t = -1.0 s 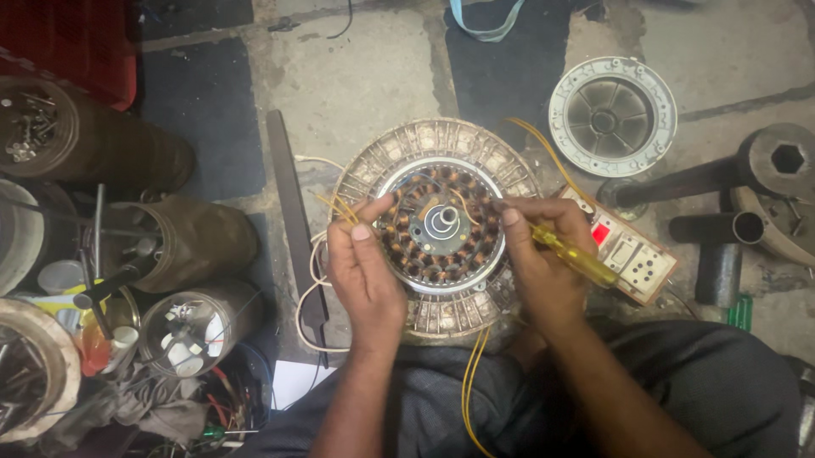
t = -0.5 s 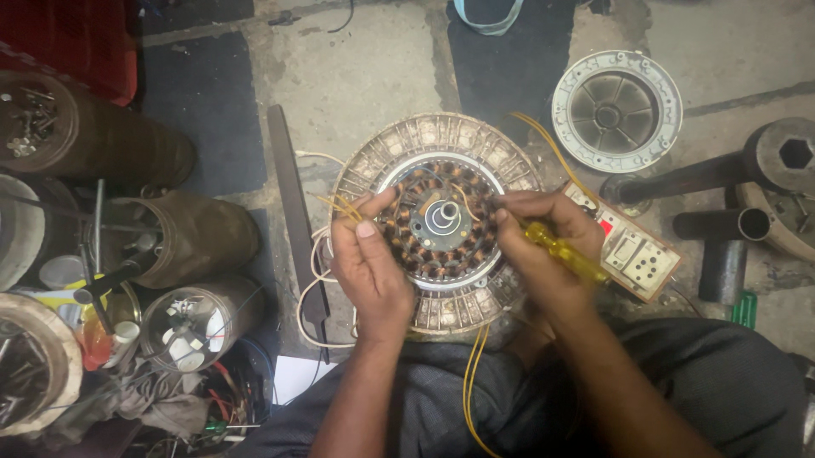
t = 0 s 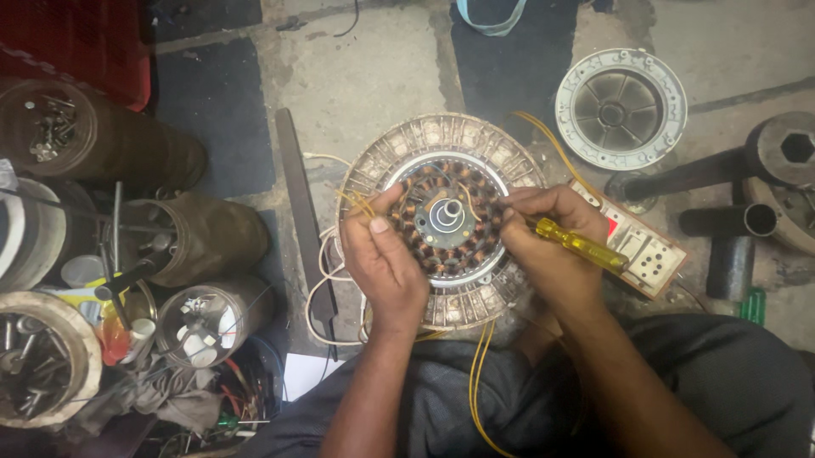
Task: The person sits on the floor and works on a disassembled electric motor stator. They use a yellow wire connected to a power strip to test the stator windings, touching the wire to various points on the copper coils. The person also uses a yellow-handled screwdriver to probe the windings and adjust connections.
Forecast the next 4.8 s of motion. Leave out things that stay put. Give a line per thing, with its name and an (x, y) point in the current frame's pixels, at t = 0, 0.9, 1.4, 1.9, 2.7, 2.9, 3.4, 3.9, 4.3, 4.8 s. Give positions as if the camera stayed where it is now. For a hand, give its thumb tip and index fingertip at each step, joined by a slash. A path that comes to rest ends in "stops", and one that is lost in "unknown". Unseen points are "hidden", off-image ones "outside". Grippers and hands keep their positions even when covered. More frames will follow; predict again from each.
yellow-handled screwdriver: (568, 239) (566, 236) (565, 239) (567, 240) (568, 333) (467, 380) (629, 255) (639, 184) (640, 182) (627, 183)
yellow test wire: (475, 377) (473, 378) (471, 379) (471, 378) (468, 403) outside (483, 414) (520, 384) (523, 371) (515, 363)
left hand: (378, 219)/(395, 200) (380, 216)/(394, 198) (380, 216)/(393, 204) (381, 215)/(395, 201) (344, 259)/(356, 233) (404, 313)/(422, 299) (416, 296)/(430, 276) (429, 264)/(423, 259) (429, 263)/(422, 254) (430, 259)/(423, 249)
right hand: (508, 215)/(520, 210) (505, 211)/(516, 208) (505, 213)/(515, 206) (506, 214)/(519, 207) (518, 272)/(503, 250) (432, 345)/(427, 321) (591, 243)/(574, 245) (589, 171)/(588, 181) (595, 168)/(584, 183) (579, 173)/(587, 196)

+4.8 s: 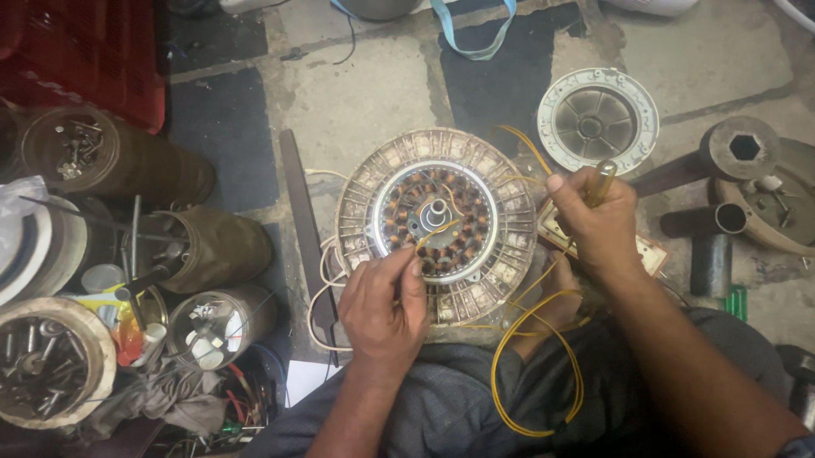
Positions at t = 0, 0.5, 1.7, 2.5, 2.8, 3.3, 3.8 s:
yellow-handled screwdriver: (596, 190) (596, 187) (601, 192) (579, 200) stops
left hand: (414, 259)/(406, 249) (358, 236)/(348, 224) (323, 222)/(319, 215) (337, 220)/(330, 210) stops
right hand: (553, 183)/(562, 203) (552, 182)/(560, 200) (552, 186)/(562, 199) (533, 196)/(544, 204) stops

